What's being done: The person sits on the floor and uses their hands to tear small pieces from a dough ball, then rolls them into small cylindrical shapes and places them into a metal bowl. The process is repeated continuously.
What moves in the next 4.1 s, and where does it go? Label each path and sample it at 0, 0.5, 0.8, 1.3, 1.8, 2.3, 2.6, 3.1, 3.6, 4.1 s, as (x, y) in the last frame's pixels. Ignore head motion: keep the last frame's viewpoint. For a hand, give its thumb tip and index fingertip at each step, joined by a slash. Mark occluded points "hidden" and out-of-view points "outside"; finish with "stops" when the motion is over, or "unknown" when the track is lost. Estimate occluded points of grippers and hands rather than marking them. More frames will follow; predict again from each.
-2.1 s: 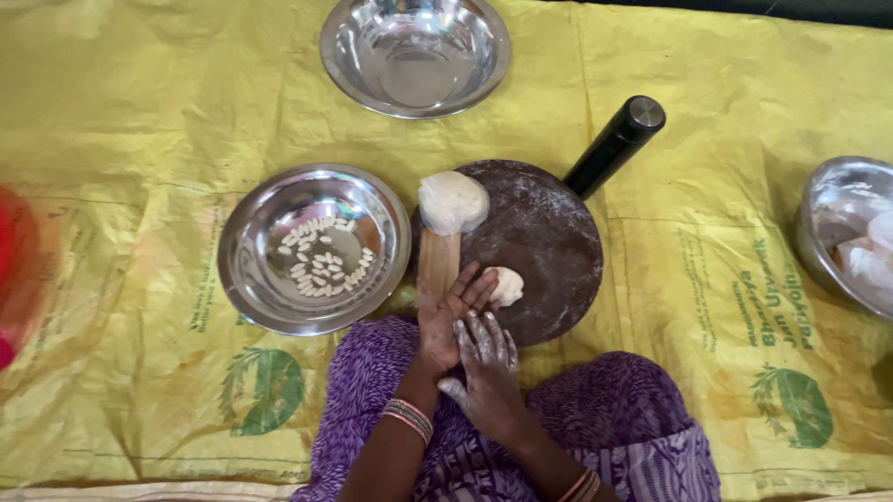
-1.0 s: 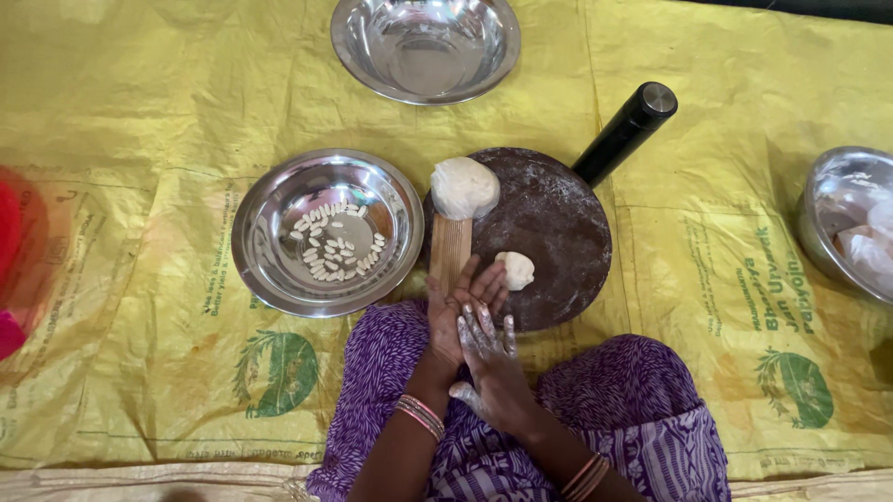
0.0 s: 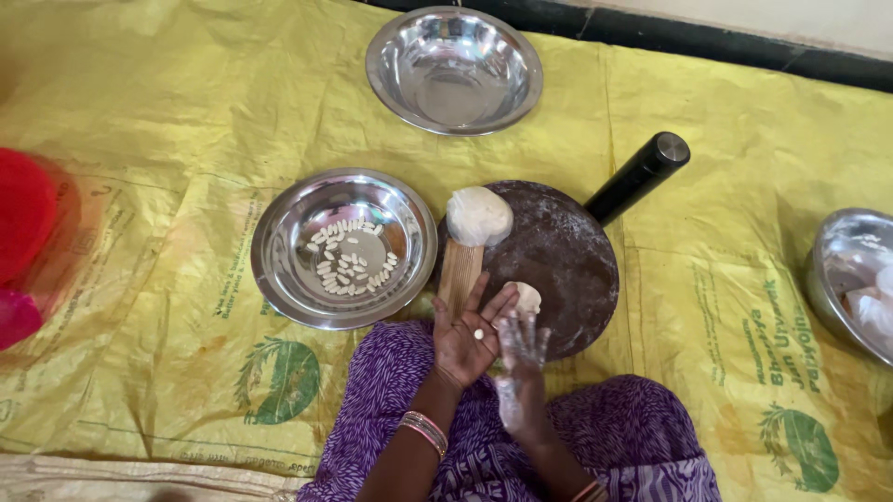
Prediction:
tiny dough ball: (479, 333) hidden hidden hidden hidden hidden hidden (552, 277) (542, 270) (542, 270)
left hand: (429, 294)/(487, 273) (431, 291)/(490, 272) (432, 292)/(491, 275) (428, 291)/(490, 273) (421, 288)/(487, 266) (424, 295)/(484, 272) (442, 298)/(500, 287) (452, 298)/(497, 292) (469, 301)/(506, 301) (479, 296)/(511, 297)
right hand: (499, 372)/(503, 314) (464, 367)/(475, 323) (461, 379)/(477, 321) (450, 386)/(464, 324) (463, 376)/(481, 319) (468, 358)/(463, 343) (488, 364)/(490, 349) (558, 281)/(563, 273) (526, 312)/(530, 297) (530, 316)/(527, 305)

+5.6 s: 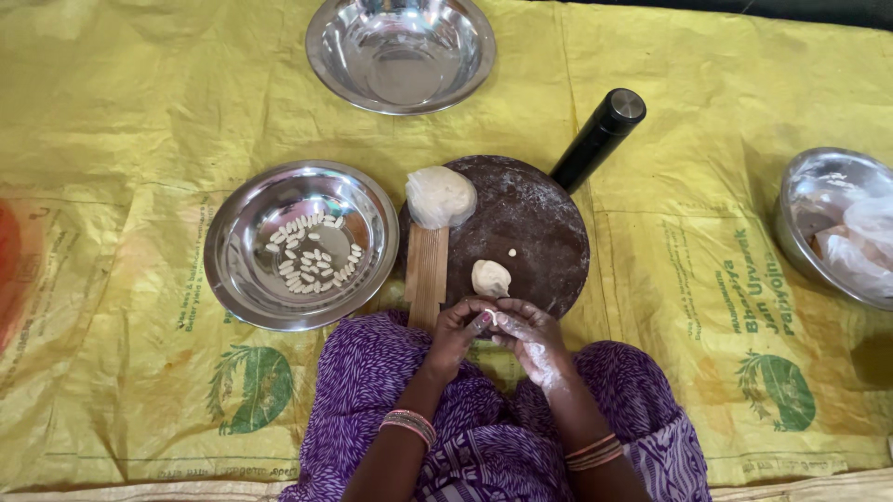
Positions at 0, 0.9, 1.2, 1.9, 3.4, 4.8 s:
tiny dough ball: (491, 317) (464, 318) hidden hidden (496, 318) (485, 320)
left hand: (491, 316)/(496, 307) (439, 293)/(449, 294) (406, 291)/(462, 276) (390, 299)/(442, 276) (485, 320)/(491, 302) (491, 324)/(495, 313)
right hand: (505, 315)/(501, 305) (490, 320)/(473, 311) (431, 367)/(443, 313) (440, 385)/(443, 325) (504, 318)/(503, 301) (501, 317)/(502, 299)

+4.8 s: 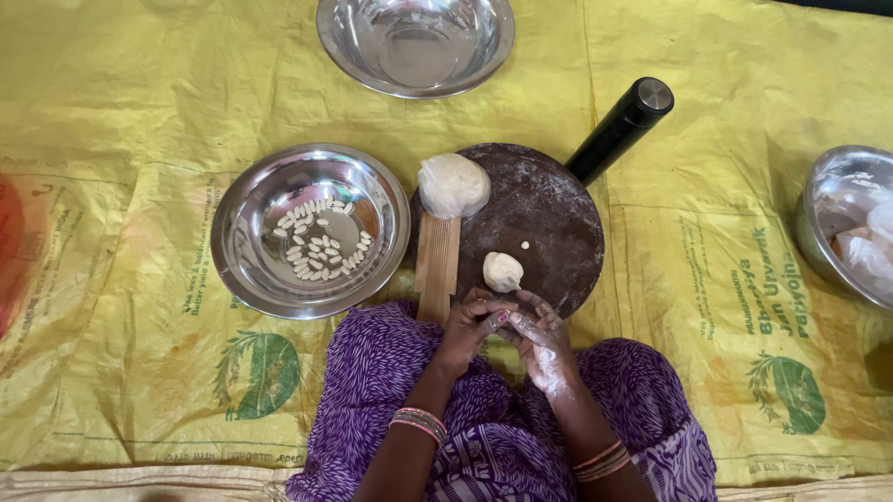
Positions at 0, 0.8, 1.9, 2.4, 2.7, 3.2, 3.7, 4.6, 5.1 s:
tiny dough ball: (504, 315) hidden hidden hidden hidden hidden (534, 226) stops
left hand: (508, 319)/(514, 308) (501, 312)/(502, 310) (410, 289)/(464, 289) (413, 288)/(470, 281) (406, 286)/(457, 284) (466, 298)/(475, 298) (477, 294)/(481, 292) (504, 315)/(505, 287) (503, 306)/(506, 298)
right hand: (519, 312)/(520, 294) (512, 314)/(523, 298) (452, 365)/(455, 318) (453, 355)/(463, 304) (457, 354)/(445, 333) (550, 258)/(558, 252) (518, 275)/(526, 267) (516, 297)/(518, 296) (545, 306)/(535, 295)

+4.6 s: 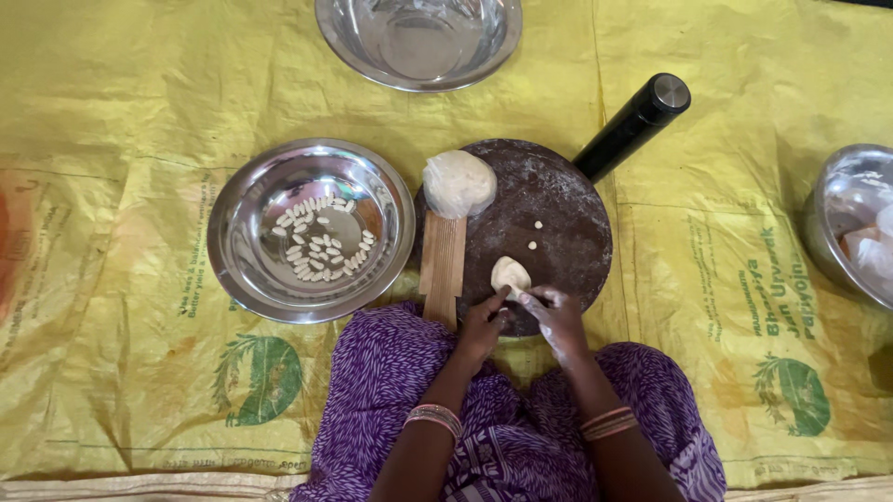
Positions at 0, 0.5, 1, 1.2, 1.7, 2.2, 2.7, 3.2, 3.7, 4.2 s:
tiny dough ball: hidden (540, 298) (514, 311) (517, 316) (515, 315) (540, 309) (536, 308) (519, 308) stops
left hand: (509, 317)/(510, 288) (510, 310)/(513, 301) (515, 317)/(513, 302) (516, 319)/(516, 309) (511, 319)/(512, 310) (504, 314)/(506, 297) (508, 315)/(508, 301) (517, 323)/(522, 301) (511, 316)/(515, 306) (514, 315)/(517, 307)
right hand: (522, 299)/(524, 297) (554, 311)/(542, 298) (519, 326)/(519, 314) (521, 323)/(519, 315) (521, 322)/(521, 311) (537, 310)/(530, 303) (540, 309)/(535, 298) (531, 312)/(525, 306) (517, 317)/(517, 309) (523, 315)/(516, 312)

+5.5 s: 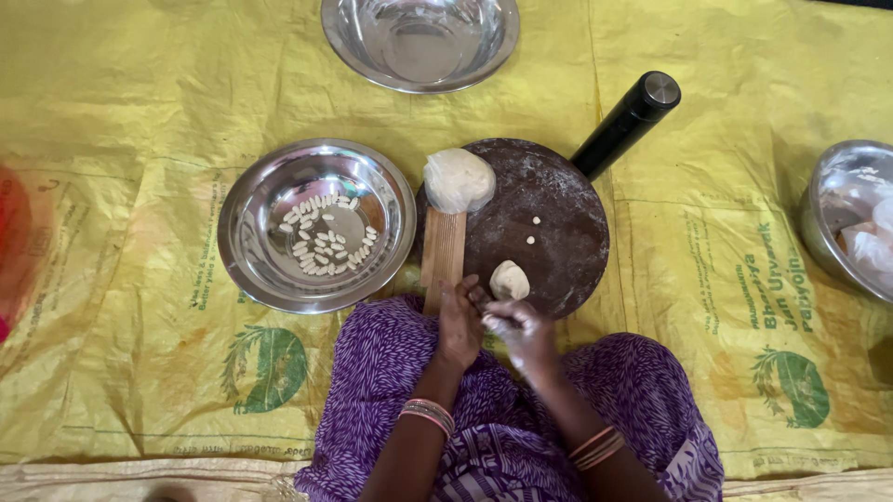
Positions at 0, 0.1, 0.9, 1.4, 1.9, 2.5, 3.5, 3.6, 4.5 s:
tiny dough ball: (487, 319) hidden hidden hidden hidden hidden hidden (550, 240) (550, 240)
left hand: (442, 277)/(478, 279) (426, 278)/(472, 271) (426, 289)/(475, 278) (439, 286)/(495, 276) (408, 285)/(461, 263) (414, 283)/(463, 266) (464, 278)/(494, 272) (463, 279)/(492, 271) (441, 279)/(471, 272)
right hand: (488, 320)/(489, 310) (459, 331)/(461, 315) (478, 331)/(482, 320) (454, 346)/(479, 290) (476, 332)/(474, 324) (506, 311)/(508, 301) (556, 238)/(565, 234) (560, 234)/(567, 229) (562, 288)/(560, 281)

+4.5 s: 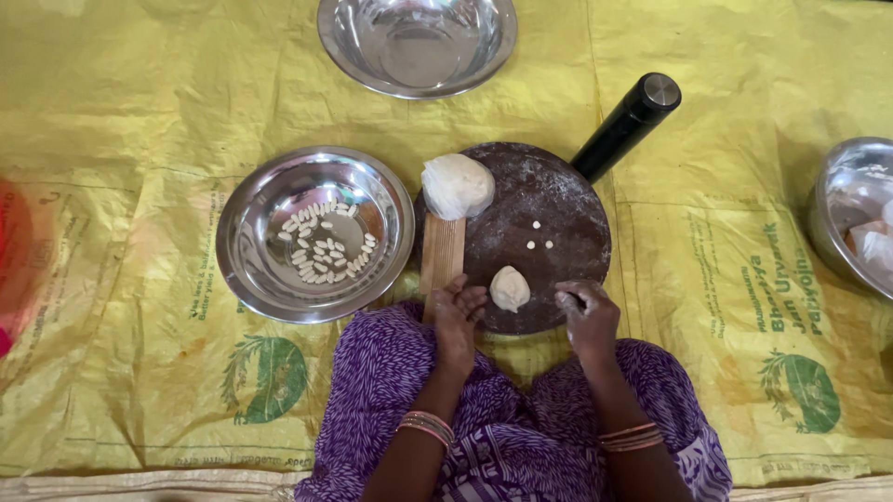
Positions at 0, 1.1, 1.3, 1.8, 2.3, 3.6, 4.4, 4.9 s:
pinch of dough: hidden hidden hidden hidden (527, 309) (515, 311) (501, 328) hidden
left hand: (438, 287)/(469, 279) (476, 289)/(490, 287) (495, 301)/(494, 285) (498, 300)/(489, 284) (519, 319)/(523, 302) (516, 316)/(520, 306) (462, 289)/(484, 286) (408, 300)/(458, 268)
right hand: (561, 295)/(559, 287) (520, 308)/(513, 292) (524, 304)/(518, 290) (521, 312)/(527, 305) (536, 316)/(529, 307) (525, 315)/(517, 319) (504, 329)/(502, 319) (490, 347)/(471, 318)

